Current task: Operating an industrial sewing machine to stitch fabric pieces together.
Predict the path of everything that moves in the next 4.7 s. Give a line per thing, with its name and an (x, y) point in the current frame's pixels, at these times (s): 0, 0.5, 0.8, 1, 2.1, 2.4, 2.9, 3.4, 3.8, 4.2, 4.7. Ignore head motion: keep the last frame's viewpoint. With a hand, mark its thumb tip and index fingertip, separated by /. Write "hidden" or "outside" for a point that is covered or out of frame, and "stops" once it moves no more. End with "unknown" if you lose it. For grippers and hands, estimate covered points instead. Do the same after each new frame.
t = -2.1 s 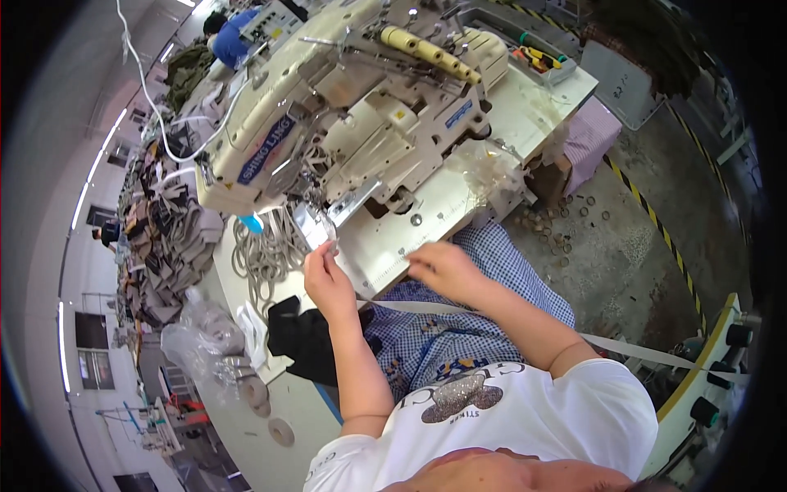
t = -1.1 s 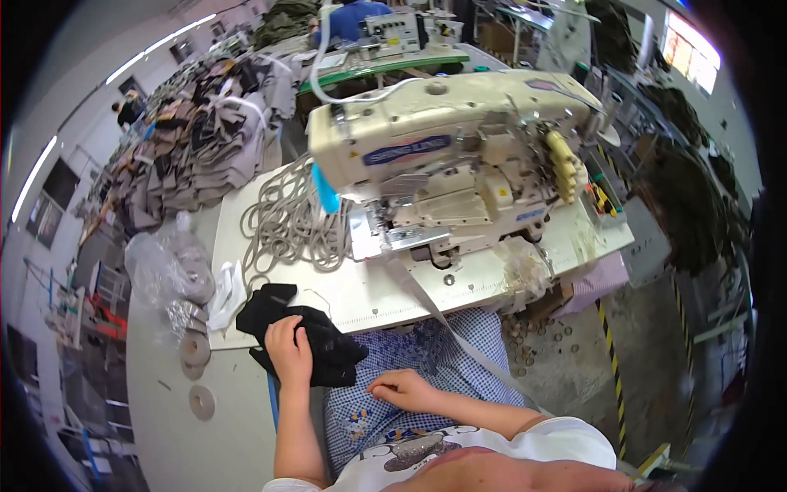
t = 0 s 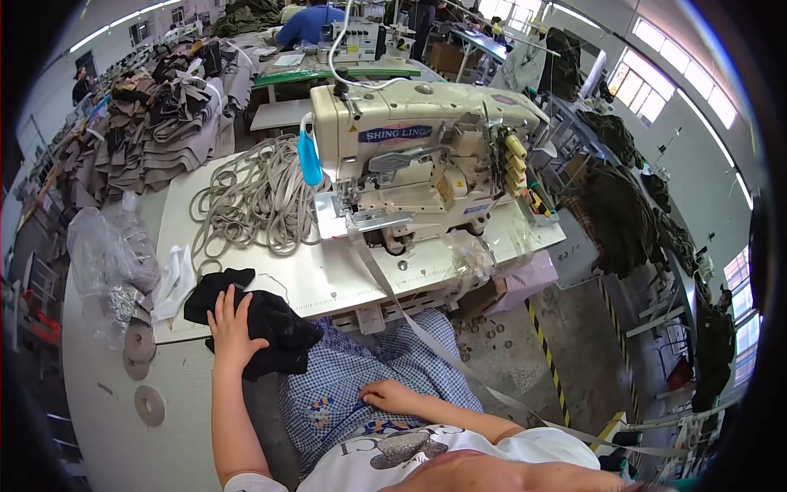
black cloth: (261, 323) (258, 328) (255, 327) (254, 331) (249, 328) (248, 327) (247, 329) (246, 330) (235, 335) (266, 340) (274, 340)
right hand: (366, 399)/(362, 395) (362, 387)/(362, 367) (356, 398)/(354, 381) (357, 420)/(362, 413) (355, 421)/(363, 418) (355, 420)/(363, 418) (354, 417)/(364, 416) (348, 416)/(359, 414) (339, 412)/(347, 409) (386, 400)/(378, 391) (477, 338)/(472, 339)

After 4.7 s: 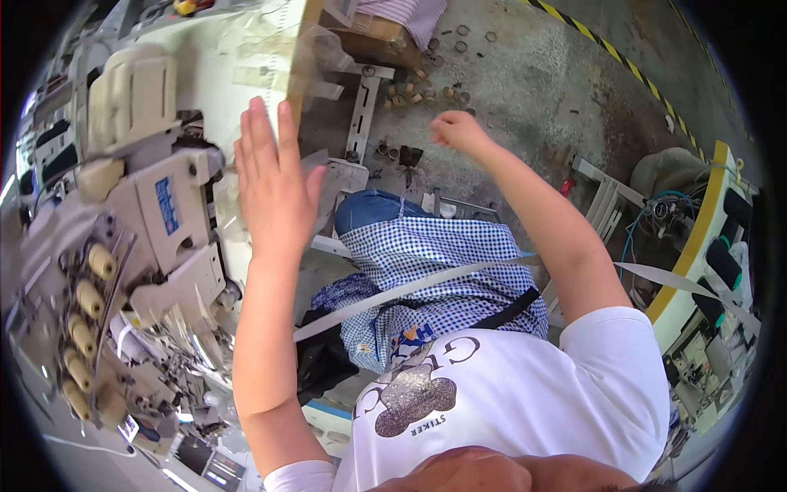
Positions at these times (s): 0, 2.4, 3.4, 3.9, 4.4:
black thread snips: hidden hidden (452, 130) (454, 132) (444, 116)
right hand: (435, 130)/(432, 133) (424, 169)/(421, 166) (447, 141)/(445, 131) (449, 137)/(452, 133) (438, 125)/(437, 120)

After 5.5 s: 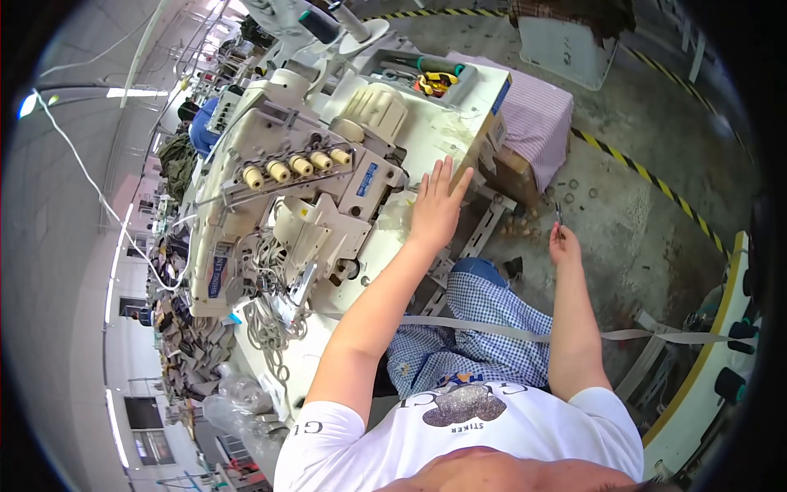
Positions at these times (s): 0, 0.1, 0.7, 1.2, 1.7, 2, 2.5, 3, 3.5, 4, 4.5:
black thread snips: (558, 218) (558, 215) (540, 222) (537, 226) (523, 227) (517, 227) (516, 226) (524, 235) (507, 234) (403, 262) (355, 310)
long grey fabric strip: (461, 325) (461, 325) (461, 325) (461, 325) (461, 325) (461, 325) (461, 325) (461, 325) (461, 325) (423, 300) (408, 331)
left hand: (456, 205)/(471, 168) (451, 203)/(461, 164) (414, 232)/(404, 208) (410, 229)/(409, 225) (435, 254)/(413, 225) (440, 260)/(413, 229) (431, 262)/(413, 236) (432, 257)/(408, 236) (386, 303)/(367, 285) (344, 305)/(328, 306) (315, 314)/(312, 310)
right hand: (561, 225)/(559, 223) (561, 224)/(559, 222) (546, 230)/(545, 230) (545, 237)/(544, 235) (531, 236)/(529, 235) (524, 237)/(521, 235) (523, 235)/(522, 233) (527, 238)/(525, 232) (509, 244)/(501, 228) (404, 280)/(395, 273) (348, 316)/(350, 315)

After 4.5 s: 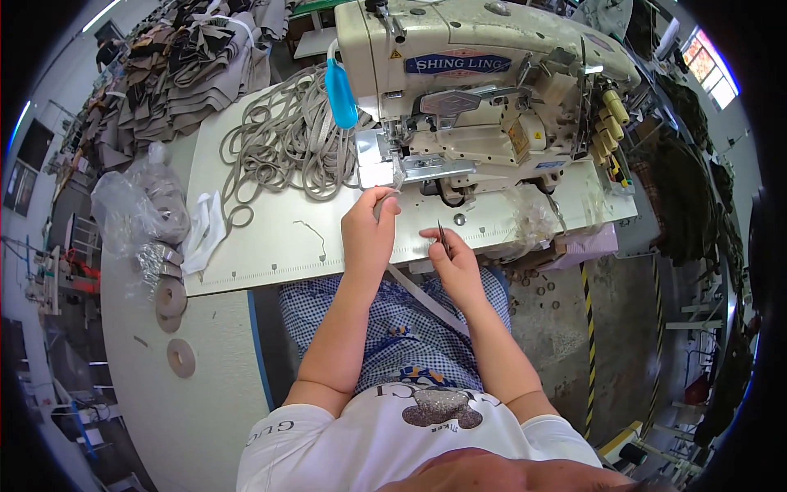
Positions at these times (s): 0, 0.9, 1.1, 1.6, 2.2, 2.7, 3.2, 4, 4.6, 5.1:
black thread snips: (444, 240) (408, 190) (408, 191) (409, 192) (408, 189) (406, 186) (406, 186) (408, 186) (453, 211) (438, 189)
long grey fabric strip: (406, 283) (409, 275) (410, 274) (410, 272) (410, 271) (410, 270) (411, 271) (409, 271) (417, 236) (422, 252)
left hand: (395, 202)/(390, 193) (394, 185)/(400, 186) (395, 185)/(401, 187) (395, 183)/(399, 183) (395, 182)/(400, 183) (396, 182)/(400, 182) (397, 182)/(401, 183) (396, 185)/(401, 185) (352, 205)/(354, 206) (332, 172)/(337, 175)
right hand: (435, 240)/(424, 237) (404, 199)/(411, 198) (405, 200)/(413, 199) (407, 200)/(415, 203) (407, 197)/(415, 200) (405, 196)/(414, 199) (405, 197)/(414, 198) (408, 192)/(415, 198) (431, 206)/(425, 207) (415, 185)/(411, 192)

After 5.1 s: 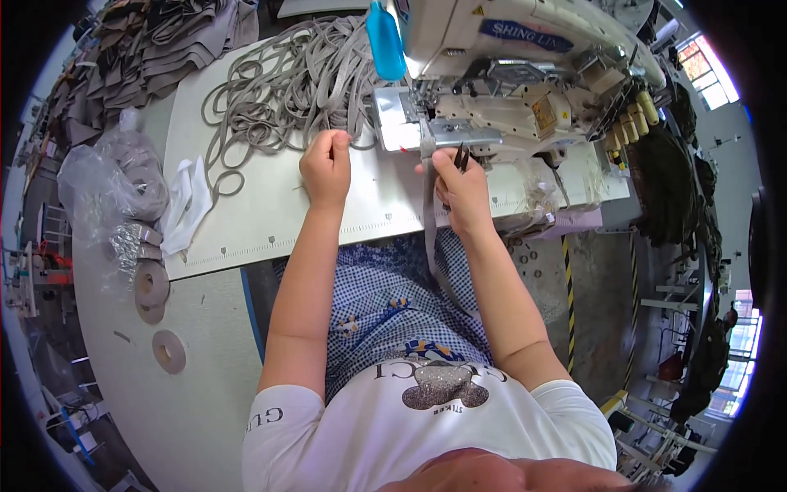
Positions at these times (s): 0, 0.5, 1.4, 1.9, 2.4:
black thread snips: (461, 157) (456, 160) (451, 174) (446, 153) (470, 174)
long grey fabric strip: (429, 221) (421, 222) (417, 242) (413, 234) (431, 229)
left hand: (341, 132)/(345, 137) (384, 85)/(383, 90) (321, 133)/(325, 124) (199, 376)/(196, 368) (212, 379)/(209, 372)
right hand: (438, 152)/(431, 158) (435, 155)/(425, 166) (449, 152)/(437, 158) (451, 133)/(435, 136) (463, 138)/(449, 133)

